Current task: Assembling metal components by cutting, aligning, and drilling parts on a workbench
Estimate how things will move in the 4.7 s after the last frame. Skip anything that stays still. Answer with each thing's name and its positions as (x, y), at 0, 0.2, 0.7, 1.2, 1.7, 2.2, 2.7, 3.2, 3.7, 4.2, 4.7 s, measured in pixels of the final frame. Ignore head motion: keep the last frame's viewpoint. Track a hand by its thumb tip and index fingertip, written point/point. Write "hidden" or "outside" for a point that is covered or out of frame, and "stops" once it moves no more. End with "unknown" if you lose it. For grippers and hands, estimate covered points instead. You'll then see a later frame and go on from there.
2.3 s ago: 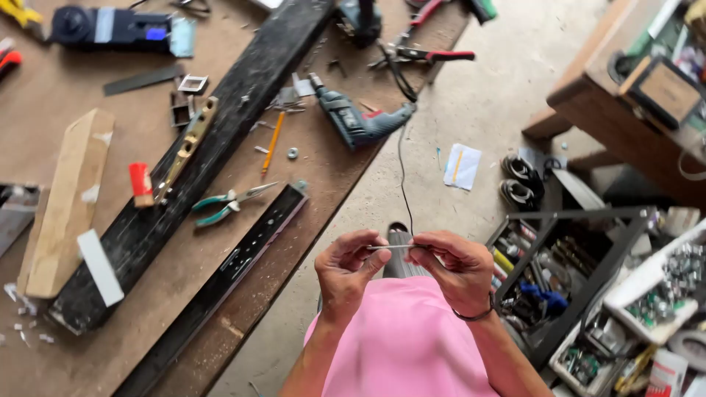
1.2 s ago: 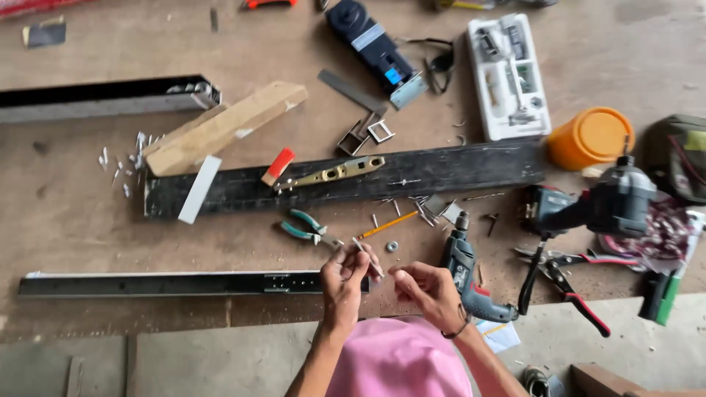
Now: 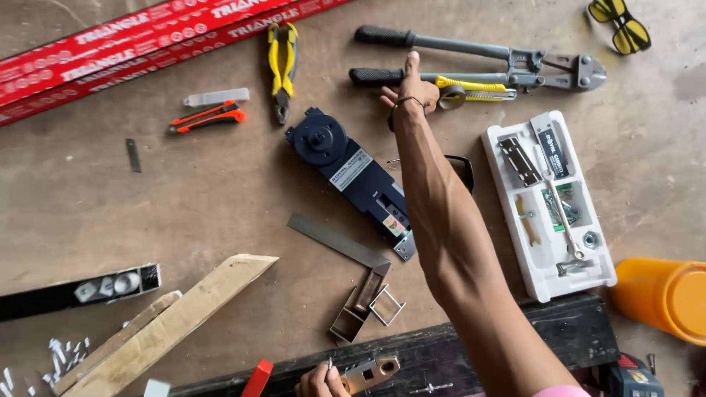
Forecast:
thin metal pin: (330, 364) (332, 373) (326, 357) hidden hidden hidden outside outside outside outside outside
gray bolt cutters: (496, 66) (497, 72) (499, 55) (529, 358) outside outside outside outside outside outside outside
left hand: (329, 366)/(327, 361) (326, 364)/(323, 358) (329, 367)/(324, 355) outside outside outside outside outside outside outside outside
right hand: (413, 53)/(412, 84) (416, 77)/(412, 92) (485, 80)/(505, 98) outside outside outside outside outside outside outside outside

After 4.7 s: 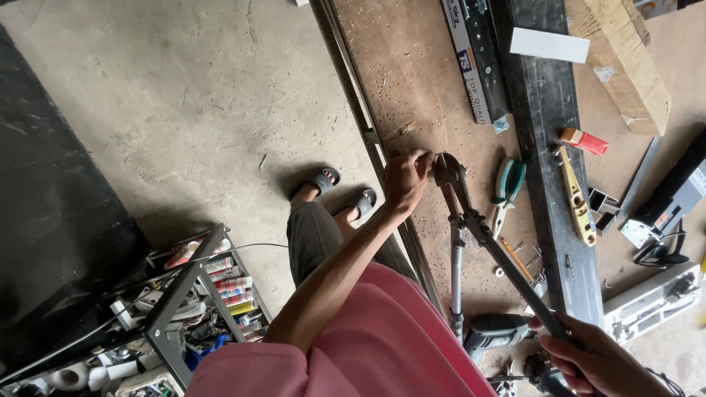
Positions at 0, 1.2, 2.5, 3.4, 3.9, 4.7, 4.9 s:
thin metal pin: (435, 156) (431, 160) (419, 105) (431, 141) (431, 144) (414, 142) (409, 142)
gray bolt cutters: (474, 243) (467, 244) (480, 227) (478, 222) (475, 224) (472, 231) (467, 234)
left hand: (432, 154)/(430, 150) (428, 157)/(423, 164) (461, 272)/(448, 274) (423, 143)/(421, 151) (422, 145)/(424, 146) (412, 144)/(399, 155) (400, 144)/(390, 156)
right hand: (544, 343)/(529, 329) (531, 364)/(529, 350) (571, 338)/(561, 335) (569, 326)/(550, 313) (540, 327)/(541, 325) (526, 349)/(521, 338) (517, 367)/(512, 347)

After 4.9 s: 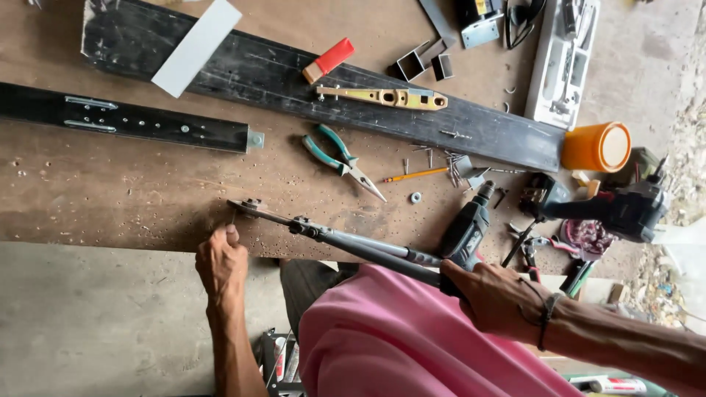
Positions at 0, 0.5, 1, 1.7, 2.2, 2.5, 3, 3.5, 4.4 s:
thin metal pin: (234, 217) (235, 219) (236, 222) (226, 214) (240, 185) (174, 190) (175, 242) (126, 272) hidden
gray bolt cutters: (336, 239) (335, 237) (339, 245) (333, 233) (327, 227) (340, 231) (256, 245) (260, 226) (256, 231)
left hand: (227, 231)/(237, 241) (231, 230)/(239, 241) (229, 238)/(235, 238) (221, 223)/(229, 232) (234, 200)/(239, 201) (176, 207)/(179, 203) (172, 265)/(199, 261) (138, 277)/(144, 274) (318, 289)/(319, 300)
right hand: (470, 294)/(453, 282) (475, 295)/(451, 278) (444, 284)/(437, 276) (447, 274)/(429, 257) (466, 279)/(458, 265) (482, 283)/(472, 262) (370, 288)/(360, 273) (344, 291)/(353, 279) (346, 217)/(341, 198)

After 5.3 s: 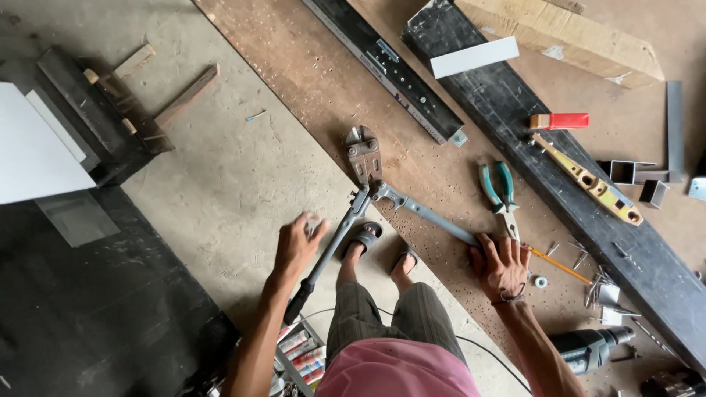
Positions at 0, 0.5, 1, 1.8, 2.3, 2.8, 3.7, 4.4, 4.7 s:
thin metal pin: hidden hidden hidden (355, 141) (329, 214) (433, 278) (536, 336) (582, 356) (565, 342)
gray bolt cutters: (381, 212) (388, 218) (427, 204) (426, 205) (432, 208) (432, 208) (432, 208) (437, 212) (434, 216)
left hand: (331, 230)/(319, 227) (354, 271)/(337, 286) (428, 259)/(437, 269) (353, 145)/(354, 141) (329, 218)/(341, 223) (419, 286)/(427, 275) (525, 338)/(525, 325) (424, 248)/(476, 232) (419, 254)/(471, 241)
right hand: (471, 251)/(480, 236) (486, 264)/(495, 256) (493, 263)/(496, 259) (441, 285)/(482, 244) (407, 249)/(425, 226) (439, 289)/(441, 288) (552, 356)/(545, 346) (577, 377)/(563, 366) outside/(569, 386)

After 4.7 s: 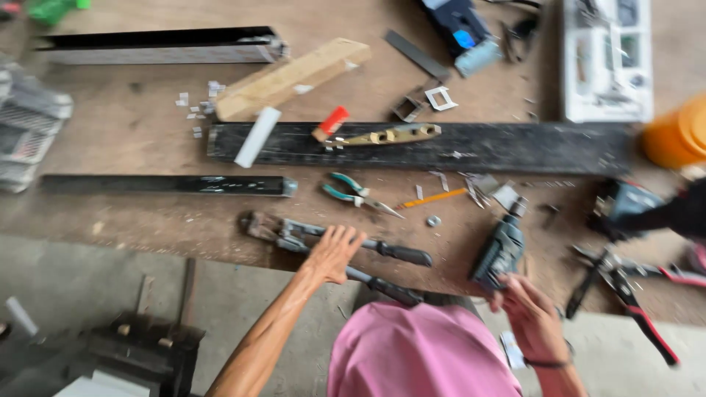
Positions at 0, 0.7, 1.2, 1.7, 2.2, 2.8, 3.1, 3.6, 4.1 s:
thin metal pin: (456, 252) (437, 250) (386, 277) (372, 240) (389, 222) (474, 206) (463, 208) (443, 184) (454, 184)
gray bolt cutters: (320, 243) (179, 132) (178, 114) (177, 100) stops
gray corded drill: (500, 254) (500, 254) (500, 254) (500, 254) (495, 254) (481, 317) (469, 319) (470, 296) (477, 296)
left hand: (340, 274)/(362, 235) (211, 158)/(206, 97) unknown
right hand: (511, 284)/(496, 279) (434, 268)/(428, 270) (375, 288)/(375, 287) (363, 256)/(368, 252) (464, 286)/(505, 244) (465, 362)/(506, 322) (453, 365)/(493, 326) (448, 328)/(497, 292) (458, 322)/(504, 294)

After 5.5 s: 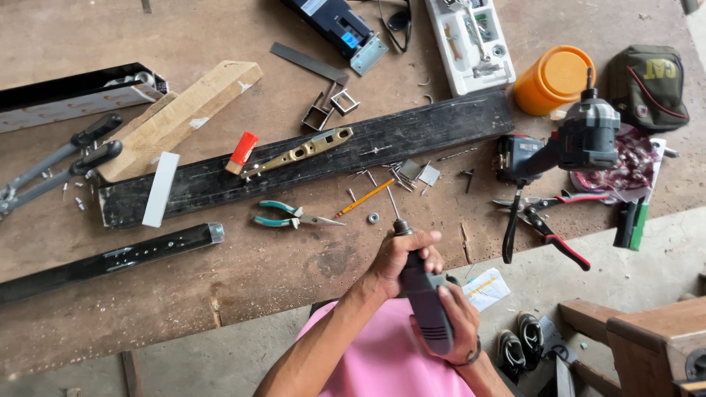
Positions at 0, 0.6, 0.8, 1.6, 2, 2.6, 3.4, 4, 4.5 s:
thin metal pin: (393, 204) (365, 204) (361, 204) (352, 196) (354, 197) (349, 200) (344, 205) (347, 201) (357, 195)
gray corded drill: (426, 300) (371, 274) (365, 275) (358, 260) (357, 261) (367, 266) (373, 266) (379, 274) (380, 278)
small black chuck key: (469, 178) (465, 175) (462, 173) (366, 213) (366, 213) (364, 219) (356, 216) (354, 201) (451, 172)
left hand: (438, 239)/(423, 255) (389, 237)/(379, 249) (375, 223)/(373, 241) (353, 215)/(359, 205) (350, 214)/(362, 207) (349, 211)/(356, 217) (355, 220)/(347, 214) (354, 216)/(348, 212) (364, 207)/(368, 213)
right hand: (411, 320)/(440, 289) (461, 180)/(476, 180) (464, 174)/(474, 175) (373, 213)/(370, 206) (370, 216)/(369, 219) (366, 217)/(363, 226) (355, 212)/(363, 227) (357, 202)/(357, 226) (412, 255)/(423, 204)

